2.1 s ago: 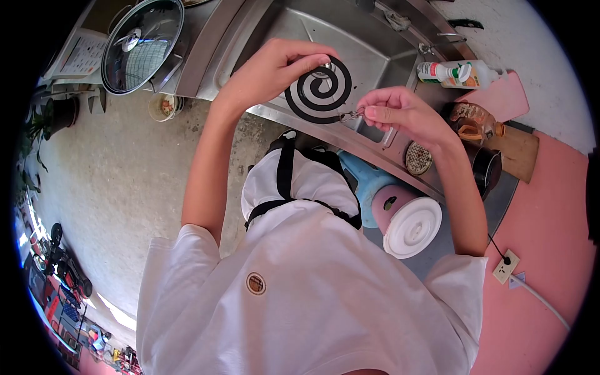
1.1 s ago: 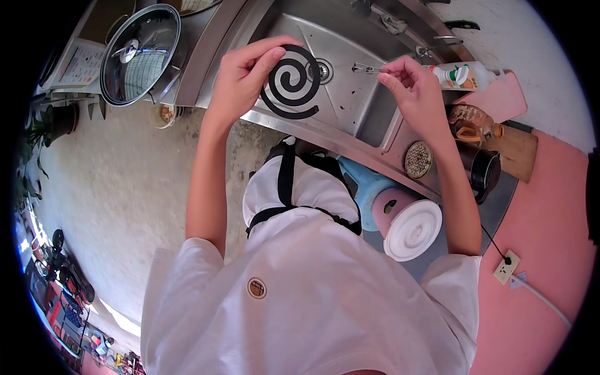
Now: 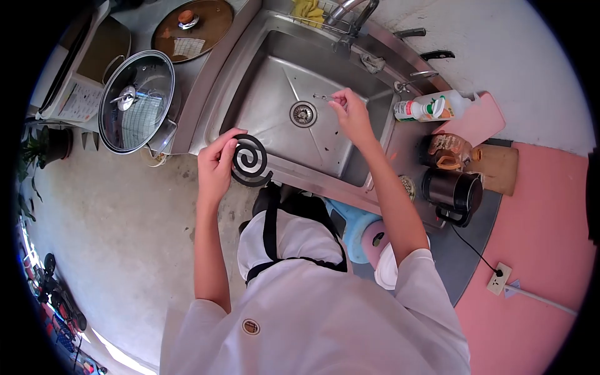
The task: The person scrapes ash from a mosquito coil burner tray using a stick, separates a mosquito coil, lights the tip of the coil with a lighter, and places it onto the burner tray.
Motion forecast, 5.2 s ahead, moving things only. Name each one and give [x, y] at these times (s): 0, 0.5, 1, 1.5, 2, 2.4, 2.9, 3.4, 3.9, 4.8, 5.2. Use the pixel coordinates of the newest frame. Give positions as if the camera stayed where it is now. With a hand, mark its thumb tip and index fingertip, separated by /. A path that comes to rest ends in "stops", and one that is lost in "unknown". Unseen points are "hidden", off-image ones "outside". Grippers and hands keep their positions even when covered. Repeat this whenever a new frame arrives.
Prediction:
black spiral mosquito coil: [249, 159] [235, 179] [237, 176] [234, 177] [229, 179] [228, 178] [226, 178] [225, 182] [251, 157] [334, 167] [340, 169]
small metal wire clip: [324, 97] [328, 65] [324, 46] [327, 46] [318, 39] [325, 39] [332, 46] [324, 48] [320, 113] [371, 136] [377, 134]
metal faucet handle: [343, 47] [340, 45] [333, 39] [331, 40] [331, 40] [331, 40] [336, 44] [342, 47] stops
left hand: [235, 137]/[243, 133] [219, 162]/[226, 156] [220, 161]/[228, 154] [217, 163]/[225, 156] [213, 166]/[220, 160] [211, 165]/[218, 159] [210, 165]/[217, 159] [209, 169]/[216, 163] [233, 143]/[240, 137] [328, 144]/[338, 140] [333, 153]/[352, 137]
right hand: [330, 105]/[336, 97] [333, 66]/[335, 59] [327, 50]/[331, 47] [329, 48]/[334, 47] [323, 38]/[321, 41] [330, 37]/[331, 42] [335, 43]/[337, 47] [323, 64]/[328, 63] [321, 121]/[326, 112] [378, 147]/[387, 146] [380, 145]/[391, 143]

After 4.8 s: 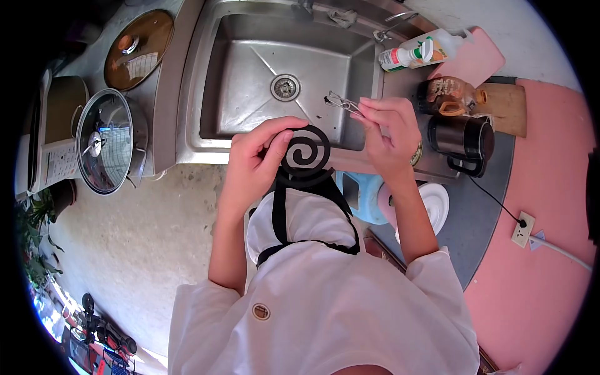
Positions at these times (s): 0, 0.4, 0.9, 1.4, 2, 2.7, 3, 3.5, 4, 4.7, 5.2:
black spiral mosquito coil: [304, 153] [313, 152] [323, 154] [331, 151] [255, 145] [283, 136] [314, 122] [395, 135] [403, 141] [422, 158] [402, 149]
small metal wire clip: [343, 103] [349, 100] [353, 104] [357, 99] [341, 107] [393, 93] stops
left hand: [289, 130]/[302, 121] [300, 136]/[318, 111] [316, 139]/[330, 103] [325, 136]/[336, 99] [241, 130]/[239, 115] [275, 120]/[277, 118] [310, 106]/[310, 105] [399, 119]/[392, 114] [411, 128]/[402, 118] [424, 145]/[415, 133] [400, 134]/[392, 118]
right hand: [355, 114]/[364, 112] [357, 112]/[367, 107] [359, 117]/[371, 112] [362, 113]/[373, 105] [346, 108]/[349, 108] [395, 95]/[400, 96] [349, 124]/[352, 123] [396, 158]/[399, 159] [435, 180]/[444, 174] [450, 165]/[453, 166] [444, 168]/[448, 172]

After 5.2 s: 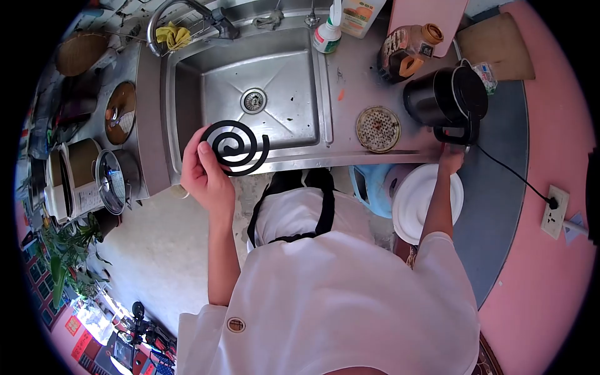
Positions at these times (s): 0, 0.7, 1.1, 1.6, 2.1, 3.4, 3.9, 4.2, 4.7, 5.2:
black spiral mosquito coil: [232, 147] [204, 156] [170, 150] [133, 177] [116, 205] [111, 242] [115, 233] [115, 226] [124, 203] [143, 186]
small orange stick: [341, 95] [345, 94] [260, 76] [155, 156] [137, 185] [136, 229] [137, 211] [138, 205] [157, 183] [192, 159]
left hand: [202, 140]/[208, 125] [177, 152]/[181, 137] [148, 153]/[151, 137] [116, 188]/[117, 166] [104, 219]/[101, 197] [102, 261]/[92, 240] [103, 254]/[93, 232] [103, 248]/[93, 225] [107, 226]/[98, 201] [115, 208]/[117, 186]
right hand: [444, 143]/[451, 147] [342, 92]/[349, 97] [262, 81]/[263, 71] [159, 154]/[148, 151] [138, 180]/[125, 179] [138, 225]/[119, 220] [128, 212]/[124, 205] [128, 206]/[124, 198] [148, 180]/[141, 172] [180, 158]/[174, 145]

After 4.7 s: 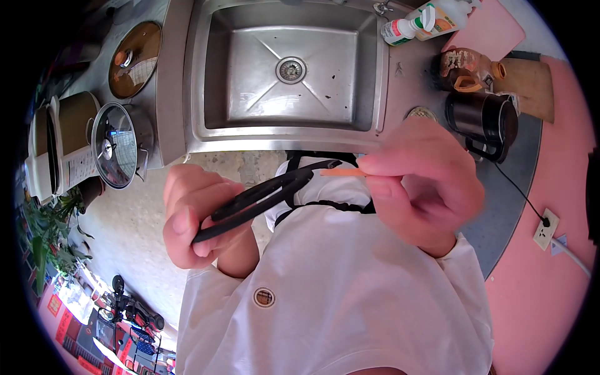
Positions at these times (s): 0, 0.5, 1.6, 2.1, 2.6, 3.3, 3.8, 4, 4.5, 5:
black spiral mosquito coil: [257, 201] [328, 175] [361, 144] [354, 119] [355, 127] [406, 169] [434, 138] [414, 127] [338, 125] [328, 118]
small orange stick: [345, 172] [406, 156] [416, 138] [420, 101] [415, 97] stops
red lighter: [467, 154] [467, 154] [467, 154] [467, 154] [467, 154] [475, 165] [485, 182] [461, 178] [408, 183] [407, 162]
left hand: [204, 248]/[171, 193] [270, 218]/[250, 166] [306, 196]/[284, 114] [310, 133]/[287, 80] [336, 102]/[333, 89] [406, 152]/[397, 145] [425, 122]/[414, 115] [395, 104]/[392, 105] [312, 102]/[317, 103] [222, 223]/[220, 215]
right hand: [374, 173]/[377, 160] [443, 160]/[445, 143] [451, 143]/[452, 125] [439, 107]/[440, 98] [429, 102]/[431, 103] [467, 148]/[472, 151] [474, 169]/[473, 167] [431, 158]/[427, 155] [372, 155]/[370, 152] [364, 139]/[363, 146]

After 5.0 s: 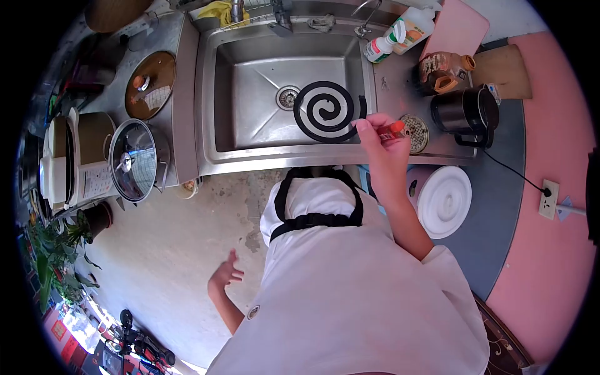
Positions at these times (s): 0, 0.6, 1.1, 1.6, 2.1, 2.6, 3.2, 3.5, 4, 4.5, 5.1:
black spiral mosquito coil: [327, 111] [281, 163] [282, 132] [261, 137] [267, 134] [286, 132] [483, 157] [511, 188] [511, 192] [510, 203] [506, 203]
red lighter: [392, 130] [362, 161] [331, 157] [358, 149] [327, 160] [339, 154] [446, 191] [460, 205] [461, 208] [463, 217] [460, 217]
left hand: [236, 236]/[234, 231] [280, 171]/[284, 157] [277, 134]/[279, 129] [251, 137]/[254, 131] [259, 133]/[262, 127] [280, 130]/[283, 125] [491, 150]/[486, 144] [519, 183]/[513, 177] [520, 187]/[514, 182] [520, 199]/[515, 193] [515, 198]/[511, 195]
right hand: [356, 123]/[357, 129] [315, 162]/[319, 164] [325, 174]/[321, 160] [355, 143]/[347, 160] [319, 155]/[336, 172] [338, 145]/[346, 169] [481, 193]/[443, 208] [493, 214]/[462, 219] [492, 215]/[465, 227] [497, 231]/[466, 235] [491, 228]/[464, 238]

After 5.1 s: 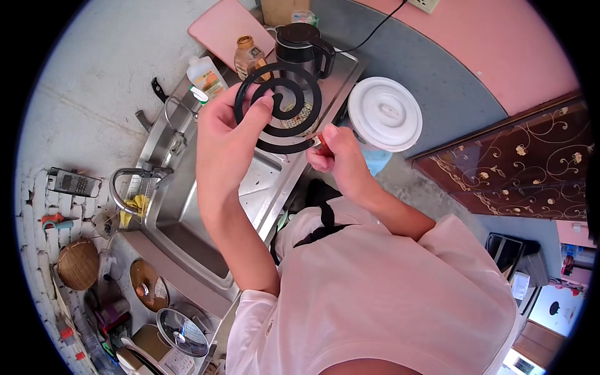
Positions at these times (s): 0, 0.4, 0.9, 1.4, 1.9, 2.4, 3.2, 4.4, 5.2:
black spiral mosquito coil: [278, 105] [275, 106] [273, 104] [266, 107] [259, 111] [253, 110] [232, 115] [288, 109] [301, 116]
red lighter: [322, 144] [322, 144] [317, 145] [313, 145] [306, 146] [305, 148] [318, 119] [309, 84] [320, 108]

